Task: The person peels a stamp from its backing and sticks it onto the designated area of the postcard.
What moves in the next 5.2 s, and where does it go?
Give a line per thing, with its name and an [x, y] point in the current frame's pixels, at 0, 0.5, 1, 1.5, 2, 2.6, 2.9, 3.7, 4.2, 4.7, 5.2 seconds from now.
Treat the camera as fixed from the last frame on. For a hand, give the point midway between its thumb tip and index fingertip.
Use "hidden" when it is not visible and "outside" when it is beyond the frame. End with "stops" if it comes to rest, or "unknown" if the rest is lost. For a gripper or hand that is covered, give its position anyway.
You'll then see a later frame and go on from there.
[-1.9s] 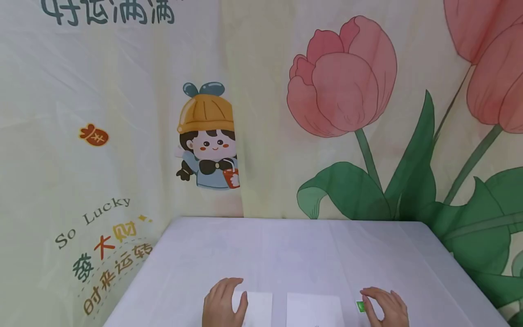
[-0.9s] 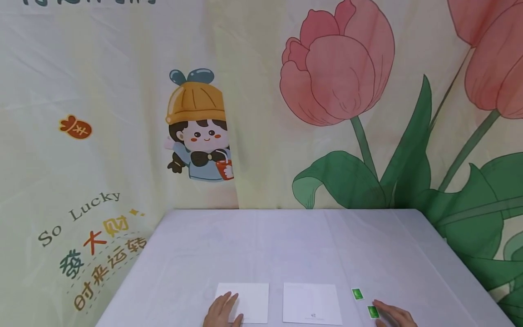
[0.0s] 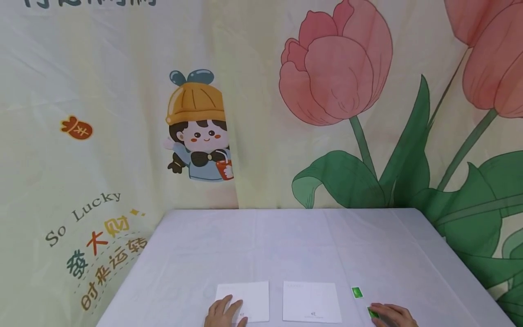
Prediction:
green postage stamp: [373, 312] [373, 313] [372, 314] [371, 312] [369, 313] [362, 317] [360, 321] [329, 314] [313, 310] [303, 313] [300, 314]
left hand: [232, 307] [232, 308] [232, 308] [233, 308] [231, 302] [240, 307] [244, 309] [266, 314] [285, 314] stops
right hand: [351, 309] [352, 310] [353, 312] [354, 312] [352, 311] [347, 313] [345, 312] [313, 303] [299, 300] [290, 302] [287, 301]

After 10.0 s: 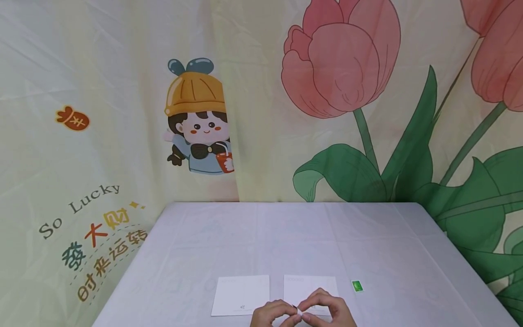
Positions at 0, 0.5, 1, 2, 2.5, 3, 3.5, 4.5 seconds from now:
green postage stamp: [300, 312] [300, 312] [301, 312] [303, 310] [302, 307] [298, 305] stops
small white stamp backing paper: hidden hidden hidden [306, 300] [311, 294] [342, 290] [366, 301] [372, 307]
right hand: [287, 305] [288, 304] [288, 303] [296, 290] [302, 282] [334, 280] [359, 294] [364, 303]

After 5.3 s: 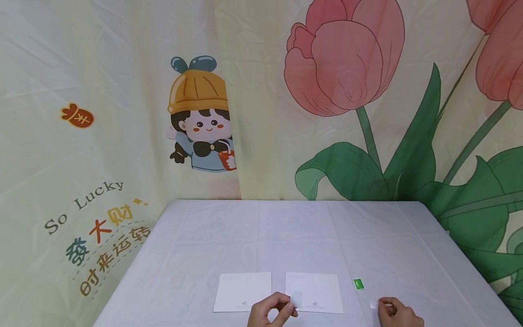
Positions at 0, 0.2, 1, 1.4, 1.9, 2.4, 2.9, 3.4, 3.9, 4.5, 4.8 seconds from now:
green postage stamp: [297, 300] [297, 300] [298, 300] [300, 300] [300, 299] [298, 303] [295, 303] [292, 306] [288, 297] [275, 270] [272, 270]
left hand: [281, 301] [280, 301] [283, 301] [284, 300] [283, 301] [281, 300] [274, 297] [273, 292] [269, 286] [257, 262] [253, 262]
right hand: [368, 302] [366, 300] [329, 281] [303, 284] [291, 290] [289, 294] [285, 299] [282, 303] [278, 296] [266, 268] [262, 270]

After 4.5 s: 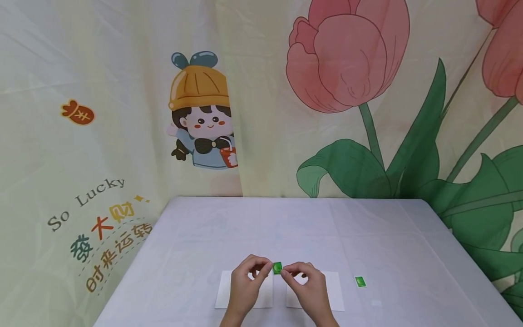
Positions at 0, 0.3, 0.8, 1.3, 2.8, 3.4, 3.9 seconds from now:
green postage stamp: [277, 268] [273, 267] [268, 270] [266, 275] stops
left hand: [258, 260] [255, 260] [250, 261] [249, 265] [249, 268] [249, 268] [246, 265]
right hand: [268, 266] [264, 268] [259, 270] [258, 275] [259, 277] unknown

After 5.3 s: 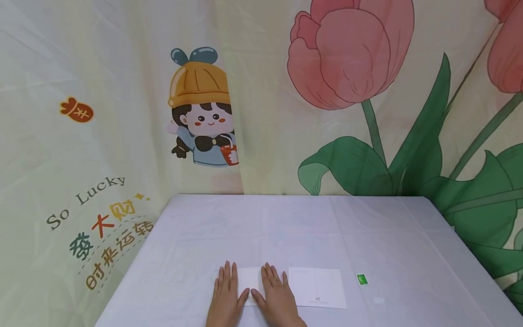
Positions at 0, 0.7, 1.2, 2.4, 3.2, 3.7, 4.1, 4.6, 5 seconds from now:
green postage stamp: [362, 279] [362, 279] [362, 279] [362, 279] [362, 282] [362, 283] [360, 282] [356, 285] [353, 290]
left hand: [229, 273] [230, 276] [230, 277] [291, 302] [292, 306] stops
right hand: [245, 275] [244, 279] [245, 277] [347, 272] [346, 278] [344, 280] [344, 280] [343, 283] [341, 284]

